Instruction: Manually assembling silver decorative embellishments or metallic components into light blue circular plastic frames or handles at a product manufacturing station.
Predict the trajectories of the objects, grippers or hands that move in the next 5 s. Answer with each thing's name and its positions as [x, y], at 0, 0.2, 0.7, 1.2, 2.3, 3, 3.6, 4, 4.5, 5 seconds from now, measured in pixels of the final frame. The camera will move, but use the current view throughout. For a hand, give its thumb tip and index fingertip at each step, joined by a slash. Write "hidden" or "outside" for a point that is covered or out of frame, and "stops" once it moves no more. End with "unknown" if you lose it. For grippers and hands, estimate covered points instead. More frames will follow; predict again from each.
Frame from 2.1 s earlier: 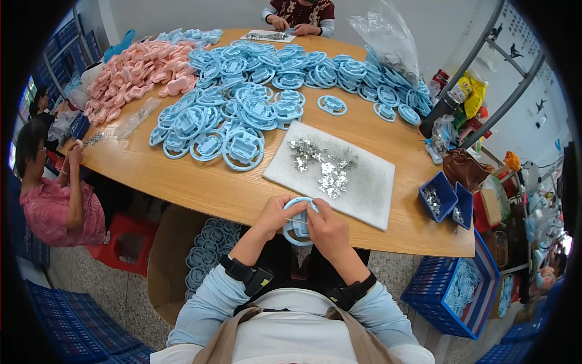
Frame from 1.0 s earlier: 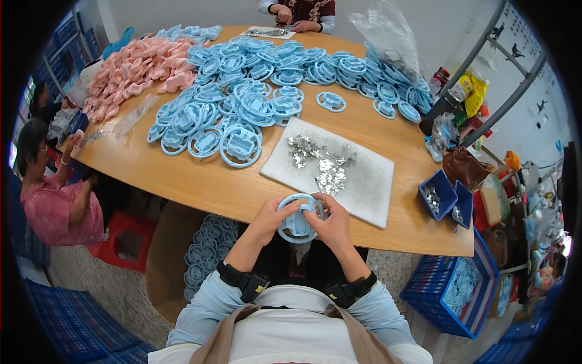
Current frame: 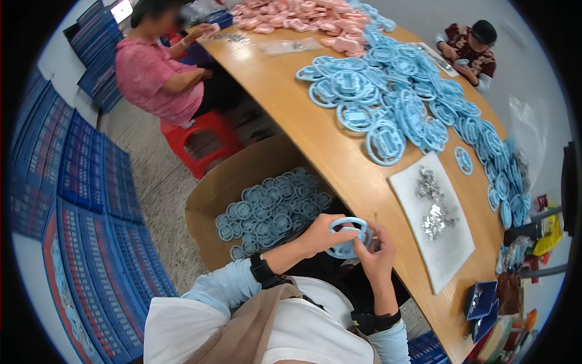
light blue plastic ring frame: [348, 238] [337, 236] [250, 199] hidden hidden hidden hidden hidden hidden hidden
small dark-handled screwdriver: [375, 235] [361, 242] [433, 266] [437, 275] [440, 277] [443, 272] [439, 272] [437, 272] [432, 257] [435, 258]
light blue plastic ring frame: [412, 118] [412, 118] [412, 118] [412, 118] [412, 118] [412, 118] [414, 117] [419, 121] [422, 133] [425, 148]
left hand: [354, 235]/[355, 230] [340, 231]/[341, 227] [259, 194]/[251, 192] [256, 249]/[249, 255] [267, 252]/[260, 253] [314, 160]/[313, 162] [402, 130]/[402, 99] [394, 135]/[395, 106] [340, 141]/[351, 110] [358, 160]/[353, 122]
right hand: [356, 239]/[366, 225] [348, 242]/[358, 224] [431, 263]/[433, 259] [436, 272]/[437, 269] [438, 273]/[439, 271] [442, 273]/[445, 269] [437, 275]/[441, 270] [437, 271]/[441, 268] [432, 263]/[436, 261] [435, 266]/[438, 264]

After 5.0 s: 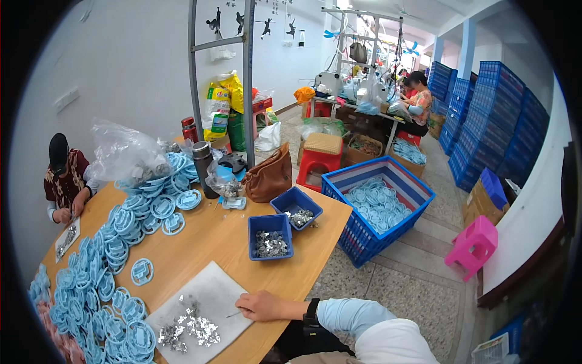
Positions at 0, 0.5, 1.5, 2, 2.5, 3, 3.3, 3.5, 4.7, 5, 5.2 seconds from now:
small dark-handled screwdriver: [237, 313] [239, 312] [247, 294] [249, 300] [247, 297] [254, 292] [250, 295] [245, 297] [187, 305] [197, 319] [198, 343]
left hand: outside outside outside outside outside outside outside outside outside/[185, 363] [188, 355]/[192, 350] [189, 355]/[196, 350]
right hand: [245, 310]/[242, 308] [245, 309]/[242, 306] [248, 295]/[245, 293] [246, 302]/[242, 297] [246, 298]/[244, 296] [253, 294]/[250, 292] [252, 296]/[249, 294] [248, 297]/[244, 294] [192, 310]/[190, 307] [199, 322]/[195, 319] [199, 347]/[196, 344]

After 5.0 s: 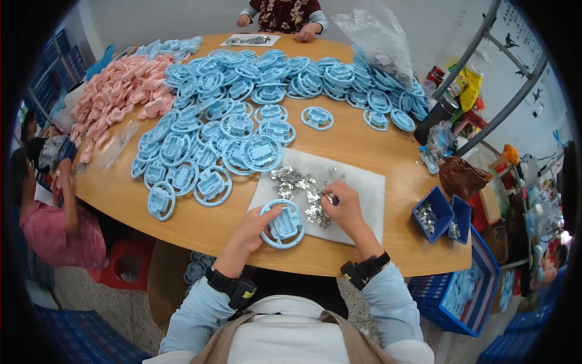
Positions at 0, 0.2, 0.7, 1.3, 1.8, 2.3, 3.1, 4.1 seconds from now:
small dark-handled screwdriver: [326, 195] [306, 209] [294, 220] [297, 223] [301, 219] [299, 230] [293, 226] [309, 213]
left hand: [280, 207]/[284, 207] [278, 207]/[287, 210] [280, 208]/[289, 215] [286, 214]/[290, 215] [286, 223]/[290, 215] [285, 222]/[288, 215] [284, 223]/[287, 217] [275, 227]/[277, 218]
right hand: [324, 197]/[325, 193] [302, 213]/[303, 208] [296, 225]/[294, 219] [294, 226]/[292, 218] [298, 223]/[296, 207] [304, 244]/[296, 225] [302, 246]/[294, 225] [315, 218]/[314, 215]

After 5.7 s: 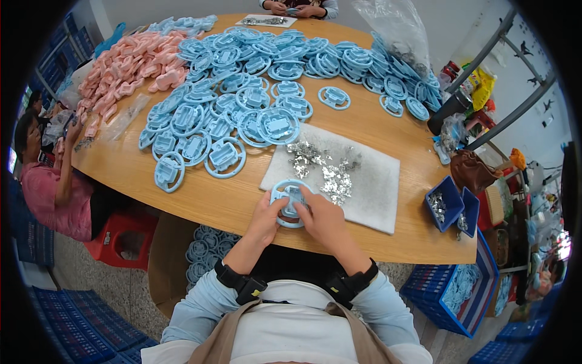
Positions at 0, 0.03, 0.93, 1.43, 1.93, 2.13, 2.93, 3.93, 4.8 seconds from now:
small dark-handled screwdriver: [303, 202] [302, 202] [320, 204] [329, 205] [329, 202] [316, 194] [326, 156] [305, 189] [301, 204]
light blue plastic ring frame: [292, 202] [291, 202] [292, 203] [296, 203] [304, 218] [294, 213] [295, 212] [296, 218] [294, 221]
left hand: [287, 198]/[288, 191] [287, 198]/[287, 190] [286, 198]/[285, 190] [286, 201]/[291, 192] [295, 203]/[299, 207] [289, 195]/[293, 196] [292, 194]/[293, 186] [293, 199]/[296, 196] [291, 198]/[294, 194]
right hand: [302, 208]/[298, 191] [304, 210]/[300, 191] [305, 218]/[298, 194] [321, 204]/[324, 187] [321, 209]/[318, 198] [321, 204]/[319, 196] [319, 168]/[320, 166] [302, 203]/[304, 198] [301, 216]/[300, 208]

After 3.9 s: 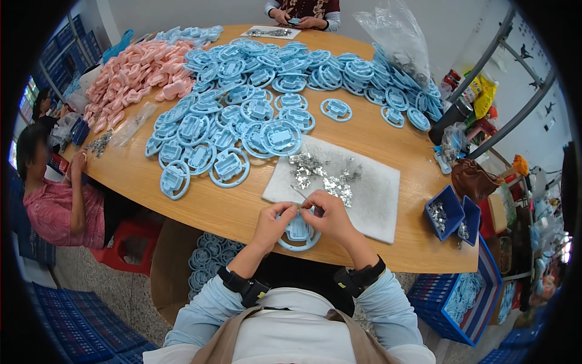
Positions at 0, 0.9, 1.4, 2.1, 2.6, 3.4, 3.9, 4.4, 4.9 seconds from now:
small dark-handled screwdriver: [306, 199] [303, 214] [316, 204] [290, 224] [311, 225] [315, 218] [323, 213] [330, 208] [352, 179]
light blue plastic ring frame: [297, 227] [296, 230] [294, 231] [269, 237] hidden hidden hidden hidden hidden
light blue plastic ring frame: [175, 179] [175, 179] [175, 179] [175, 179] [175, 179] [240, 211] [300, 202] [278, 205] [280, 212]
left hand: [295, 209]/[298, 206] [293, 208]/[296, 205] [290, 211]/[294, 205] [267, 232]/[270, 225] [193, 243]/[182, 234] [244, 233]/[228, 195] [283, 234]/[284, 220] [272, 202]/[274, 196] [270, 208]/[276, 203]
right hand: [304, 213]/[305, 208] [302, 225]/[302, 217] [301, 225]/[306, 209] [279, 234]/[280, 213] [303, 227]/[303, 222] [298, 228]/[297, 216] [308, 215]/[316, 192] [318, 209]/[317, 200] [347, 180]/[348, 174]

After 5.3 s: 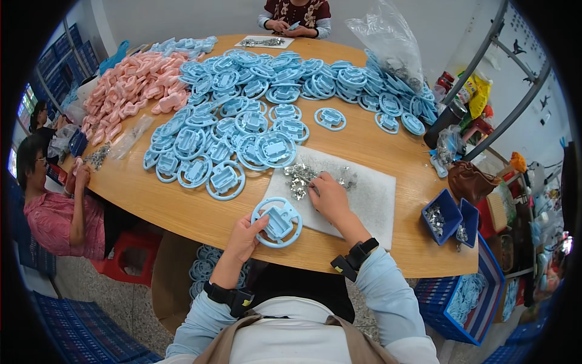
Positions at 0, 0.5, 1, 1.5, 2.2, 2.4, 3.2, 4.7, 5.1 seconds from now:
small dark-handled screwdriver: [312, 186] [300, 201] [308, 204] [308, 203] [295, 204] [294, 205] [294, 208] [280, 217] [281, 218]
right hand: [311, 191]/[313, 187] [313, 206]/[311, 204] [302, 207]/[311, 207] [304, 205]/[309, 202] [294, 210]/[293, 205] [292, 212]/[291, 207] [289, 216]/[290, 210] [285, 225]/[279, 217] [284, 224]/[281, 216]

